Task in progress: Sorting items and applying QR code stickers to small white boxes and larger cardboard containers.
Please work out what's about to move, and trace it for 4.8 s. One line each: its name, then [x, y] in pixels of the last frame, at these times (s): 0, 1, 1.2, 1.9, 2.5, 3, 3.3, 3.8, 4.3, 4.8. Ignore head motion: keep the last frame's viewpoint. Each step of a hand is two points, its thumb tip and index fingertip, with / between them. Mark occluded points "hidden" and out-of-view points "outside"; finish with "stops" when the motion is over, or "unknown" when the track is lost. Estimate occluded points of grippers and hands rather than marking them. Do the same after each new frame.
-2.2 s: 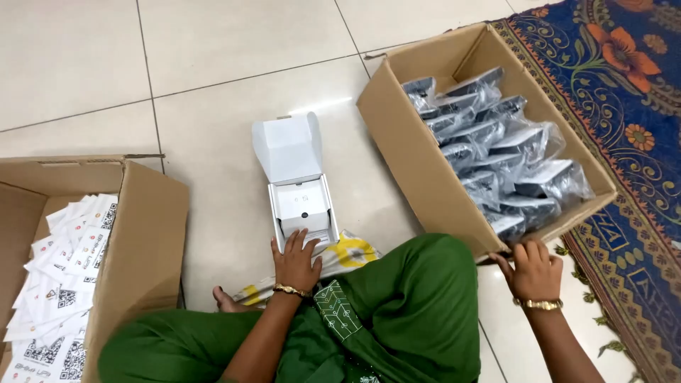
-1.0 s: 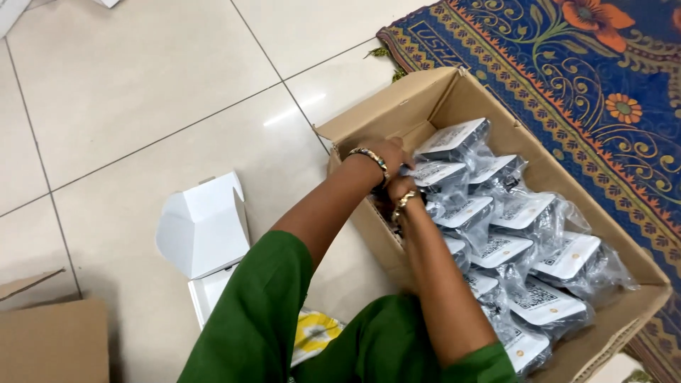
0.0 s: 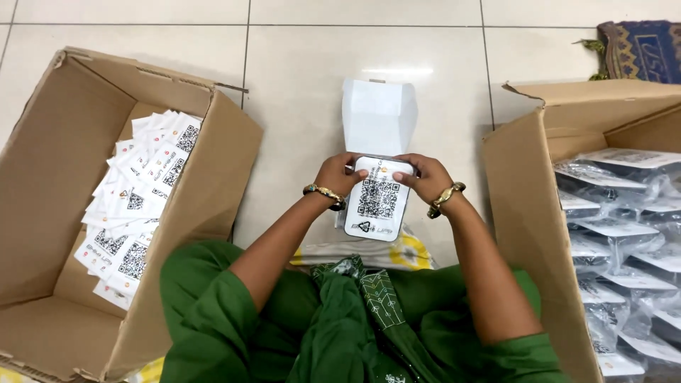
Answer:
small white product box: [372, 176] [372, 176] [372, 176] [372, 176] [372, 176] [372, 176] [372, 176] [372, 176] [360, 193] [360, 193]
plastic-wrapped QR sound device: [378, 198] [383, 182] [384, 184] [321, 233] [321, 233] [321, 233] hidden hidden hidden hidden
white QR code sticker card: hidden hidden hidden [198, 201] [147, 200] [337, 174] [365, 187] [360, 188] [362, 215] [362, 215]
left hand: [367, 173]/[362, 158] [383, 218]/[372, 169] [385, 223]/[376, 178] [187, 214]/[192, 216] [156, 218]/[147, 208] [322, 205]/[311, 179] [339, 214]/[337, 186] [363, 222]/[350, 185] [366, 221]/[350, 188] [326, 190]/[303, 175]
right hand: [395, 177]/[395, 162] [381, 207]/[402, 166] [386, 208]/[405, 171] [183, 186]/[197, 184] [151, 187]/[99, 172] [348, 186]/[360, 169] [372, 200]/[390, 182] [361, 196]/[368, 166] [426, 106]/[401, 128] [414, 151]/[393, 151]

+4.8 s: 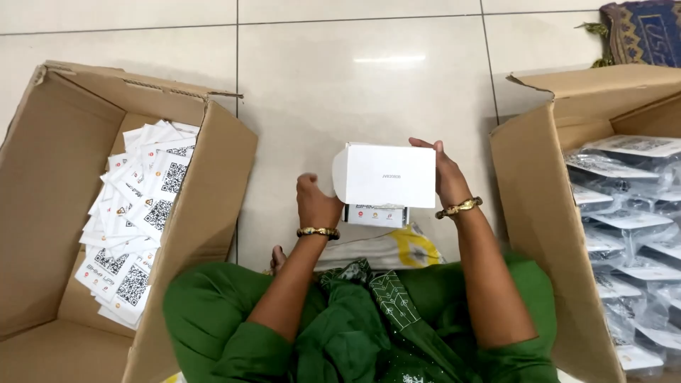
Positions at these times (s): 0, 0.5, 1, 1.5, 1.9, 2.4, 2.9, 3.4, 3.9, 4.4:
small white product box: [381, 189] [387, 194] [390, 200] [390, 204] [388, 205] [376, 200] [374, 189] [375, 184] [376, 173] outside
left hand: [339, 188]/[314, 173] [358, 185]/[346, 143] [366, 204]/[356, 147] [357, 213]/[357, 151] [359, 211]/[356, 159] [359, 211]/[340, 183] [351, 217]/[340, 217] [339, 220]/[346, 174] [344, 229]/[370, 222] [398, 55]/[405, 33]
right hand: [438, 141]/[410, 143] [432, 144]/[410, 149] [429, 149]/[411, 153] [421, 157]/[408, 159] [416, 164]/[408, 160] [393, 206]/[400, 203] [385, 237]/[391, 219] [385, 229]/[395, 176] [393, 228]/[376, 214] [409, 67]/[408, 55]

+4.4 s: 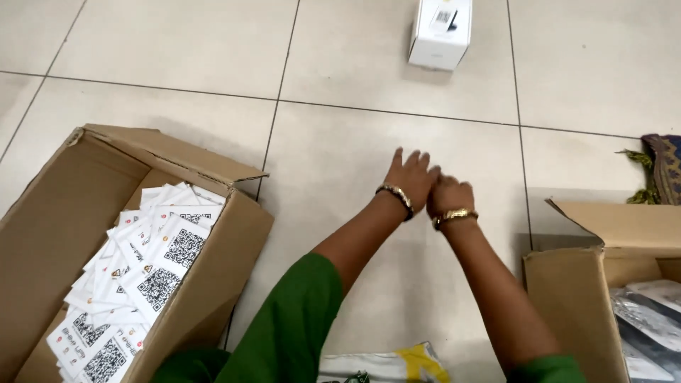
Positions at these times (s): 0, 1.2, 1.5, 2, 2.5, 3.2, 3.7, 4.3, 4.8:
small white product box: hidden outside outside outside [446, 261] [434, 255] [433, 272] [439, 285] [447, 301]
left hand: [424, 187]/[435, 165] outside outside outside [409, 300]/[408, 278] [407, 331]/[415, 315] [413, 316]/[422, 296] [419, 325]/[423, 317] [438, 357]/[444, 329]
right hand: [436, 192]/[437, 177] outside outside outside [458, 295]/[450, 299] [435, 307]/[433, 302] [444, 319]/[439, 315] [445, 297]/[447, 278] [459, 329]/[456, 310]

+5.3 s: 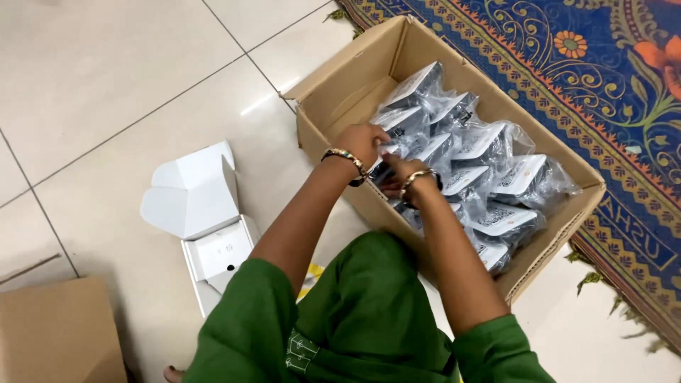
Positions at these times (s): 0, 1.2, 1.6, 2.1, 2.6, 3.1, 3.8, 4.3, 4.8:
plastic-wrapped QR sound device: [392, 160] [389, 167] [227, 245] [216, 254] [218, 264] [180, 306] [180, 306] [180, 306] hidden
white QR code sticker card: hidden hidden hidden hidden hidden [46, 378] [67, 380] [93, 295] [215, 249]
left hand: [377, 138]/[387, 136] [350, 158]/[357, 153] [210, 244]/[212, 230] [238, 271]/[207, 245] [240, 289]/[217, 260] outside/[71, 380] outside [120, 311]/[55, 295] [219, 277]/[206, 249]
right hand: [385, 154]/[386, 168] [413, 134]/[406, 125] [243, 206]/[243, 200] [247, 252]/[246, 218] [255, 266]/[251, 235] outside/[1, 372] [95, 350]/[82, 333] [121, 256]/[115, 234] [252, 252]/[238, 237]

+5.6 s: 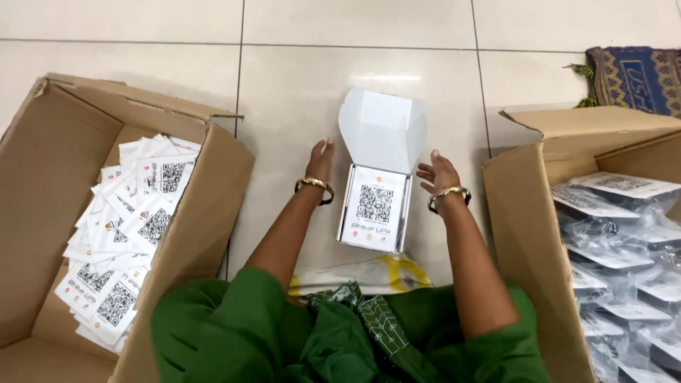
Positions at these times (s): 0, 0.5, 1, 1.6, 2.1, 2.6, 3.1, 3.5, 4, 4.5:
small white product box: [375, 207] [379, 205] [384, 208] [380, 212] [383, 205] [385, 211] [379, 219] [403, 143] outside hidden
left hand: [337, 140]/[323, 137] [337, 121]/[370, 126] [359, 157]/[377, 159] [324, 200]/[361, 189] [359, 244]/[356, 225] [354, 250]/[351, 224] [344, 240]/[358, 215] [380, 193]/[398, 185] [372, 193]/[369, 174] outside
right hand: [431, 153]/[431, 150] [442, 165]/[446, 142] [424, 219]/[435, 177] [445, 237]/[407, 203] [400, 246]/[408, 225] [402, 256]/[410, 226] [394, 242]/[387, 219] [424, 196]/[403, 176] [401, 179]/[398, 169] outside

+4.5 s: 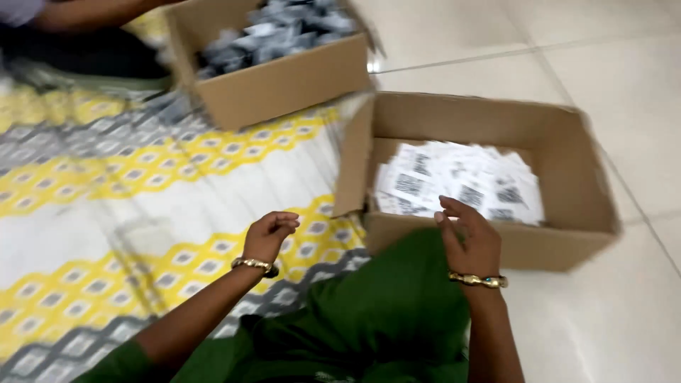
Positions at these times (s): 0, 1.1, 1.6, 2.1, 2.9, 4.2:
small white product box: hidden hidden hidden hidden [258, 242] outside
left hand: [290, 225]/[294, 217] [333, 263]/[330, 235] [329, 264]/[323, 242] [335, 274]/[336, 260] [244, 253]/[227, 249] outside
right hand: [440, 215]/[445, 199] [343, 248]/[347, 232] [340, 247]/[344, 232] [341, 245]/[346, 231] [288, 255]/[307, 239] outside

